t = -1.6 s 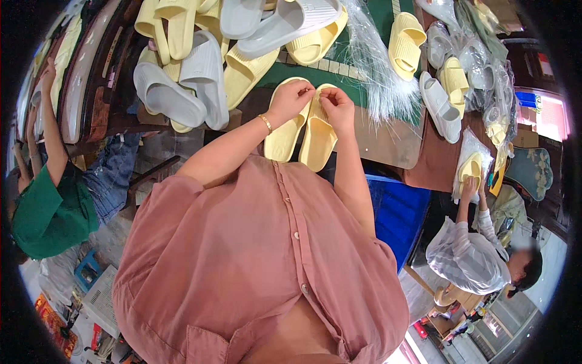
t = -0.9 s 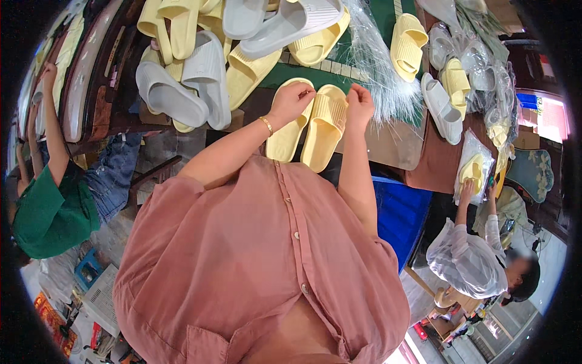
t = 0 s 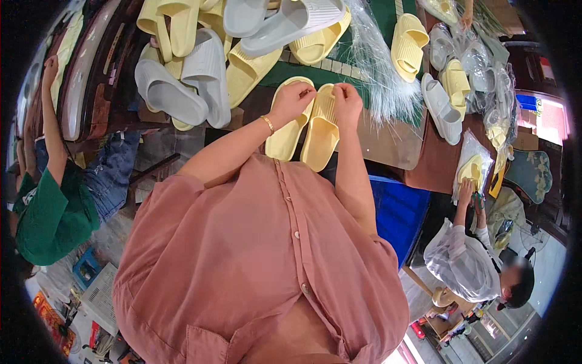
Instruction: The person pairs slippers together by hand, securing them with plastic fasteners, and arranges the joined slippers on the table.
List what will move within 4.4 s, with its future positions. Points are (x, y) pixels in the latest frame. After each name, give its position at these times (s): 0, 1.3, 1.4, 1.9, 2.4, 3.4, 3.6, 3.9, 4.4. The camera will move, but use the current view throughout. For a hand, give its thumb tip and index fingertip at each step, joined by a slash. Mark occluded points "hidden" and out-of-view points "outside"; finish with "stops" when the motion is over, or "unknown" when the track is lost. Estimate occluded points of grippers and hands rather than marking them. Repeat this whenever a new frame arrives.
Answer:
right hand: (337, 87)/(337, 87) (325, 94)/(325, 92) stops

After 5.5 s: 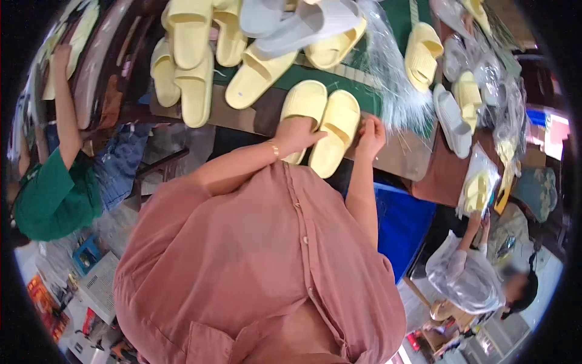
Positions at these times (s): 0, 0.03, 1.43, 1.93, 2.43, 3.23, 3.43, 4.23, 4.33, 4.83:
yellow slipper: (423, 54) (423, 54) (423, 54) (423, 54) (425, 51) (424, 50) (427, 52) (413, 83) (377, 89) (356, 89)
yellow slipper: (421, 67) (421, 67) (421, 67) (421, 67) (423, 62) (421, 61) (424, 63) (400, 85) (364, 94) (347, 114)
left hand: (322, 133)/(308, 132) (326, 131)/(309, 132) (288, 138)/(294, 114) (283, 147)/(295, 118) (285, 144)/(298, 116) (280, 146)/(296, 117) (280, 145)/(296, 118) (310, 136)/(311, 103) (319, 130)/(317, 95) (312, 146)/(316, 109)
right hand: (370, 120)/(369, 117) (370, 120)/(369, 117) (413, 100)/(414, 97) (417, 76)/(418, 74) (412, 74)/(427, 62) (413, 78)/(424, 53) (413, 80)/(424, 53) (404, 86)/(406, 85) (378, 95)/(378, 93) (373, 105)/(361, 99)

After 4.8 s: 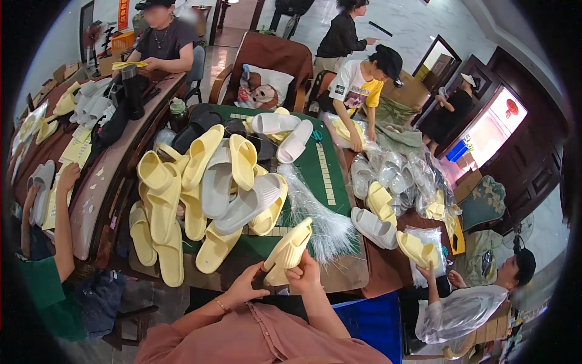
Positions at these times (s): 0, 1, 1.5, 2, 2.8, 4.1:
yellow slipper: (287, 246) (290, 251) (295, 246) (300, 244) (309, 244) (279, 259)
yellow slipper: (286, 264) (283, 275) (282, 275) (288, 273) (292, 269) (255, 278)
left hand: (269, 292)/(265, 265) (253, 279)/(257, 260) (251, 273)/(254, 260) (258, 272)/(260, 260) (259, 278)/(263, 266) (246, 253)/(239, 238)
right hand: (304, 250)/(294, 249) (307, 259)/(299, 257) (313, 253)/(307, 251) (321, 250)/(314, 247) (327, 253)/(321, 249) (270, 270)/(273, 265)

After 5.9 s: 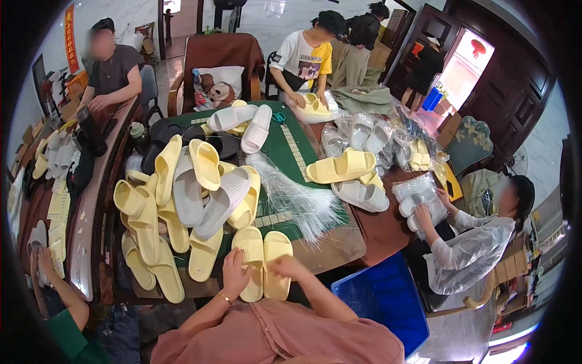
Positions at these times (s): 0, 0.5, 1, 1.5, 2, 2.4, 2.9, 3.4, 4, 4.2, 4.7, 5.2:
clear plastic fastener: hidden hidden (313, 224) (315, 224) (268, 270) (268, 266) (260, 300) (269, 276) (266, 270) (265, 262) (249, 261) (247, 252)
left hand: (250, 267)/(243, 251) (249, 273)/(242, 255) (251, 275)/(246, 260) (250, 274)/(248, 262) (263, 256)/(270, 256) (240, 261)/(243, 270) (248, 303)/(240, 311) (255, 278)/(250, 289) (250, 273)/(246, 271) (242, 262)/(239, 263) (241, 256)/(236, 250) (242, 244)/(237, 238)
right hand: (269, 266)/(274, 271) (307, 227)/(309, 224) (313, 227)/(315, 227) (313, 224)/(315, 225) (274, 285)/(274, 284) (292, 270)/(293, 268) (276, 298)/(277, 296) (283, 277)/(283, 275) (285, 276)/(283, 269) (291, 266)/(289, 262) (259, 275)/(263, 274) (256, 268)/(258, 270)

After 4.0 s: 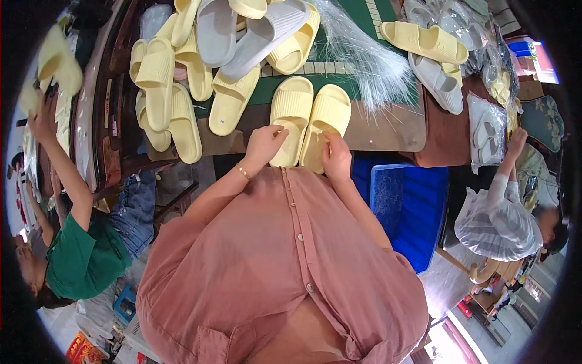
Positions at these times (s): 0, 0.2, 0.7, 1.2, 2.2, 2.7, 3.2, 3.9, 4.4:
clear plastic fastener: (306, 130) (306, 121) (286, 116) (286, 104) (317, 93) (314, 89) (306, 89) stops
left hand: (285, 131)/(281, 127) (277, 115)/(273, 117) (278, 107)/(273, 100) (282, 93)/(277, 86) (281, 82)/(278, 82) (300, 84)/(295, 82) (302, 91)/(298, 88) stops
right hand: (327, 143)/(326, 133) (337, 133)/(337, 128) (295, 135)/(300, 134) (293, 125)/(296, 128) (355, 99)/(357, 101) (330, 89)/(331, 87) (313, 93)/(313, 91) stops

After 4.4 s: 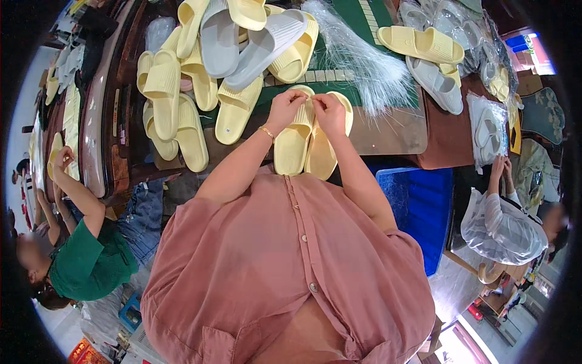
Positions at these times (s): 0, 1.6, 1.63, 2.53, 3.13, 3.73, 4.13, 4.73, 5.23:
yellow slipper: (324, 137) (324, 137) (324, 137) (324, 137) (329, 142) (222, 52) (187, 39) (187, 44) (187, 44)
yellow slipper: (293, 133) (293, 133) (293, 133) (294, 130) (298, 127) (172, 63) (157, 71) stops
nested pair of grey slippers: (489, 133) (489, 133) (489, 133) (489, 133) (489, 133) (489, 133) (489, 133) (430, 114) (326, 131)
left hand: (303, 98)/(304, 97) (303, 107)/(301, 104) (303, 106)/(301, 104) (305, 127)/(305, 115) (320, 137)/(308, 141) (200, 56)/(189, 69) (180, 68)/(168, 65) (231, 109)/(229, 101) (280, 133)/(281, 130)
right hand: (315, 102)/(314, 99) (313, 106)/(313, 105) (312, 106)/(313, 105) (325, 100)/(325, 94) (349, 104)/(348, 99) (369, 121)/(370, 116) (372, 120)/(371, 116) (427, 113)/(438, 114) (325, 144)/(330, 136)

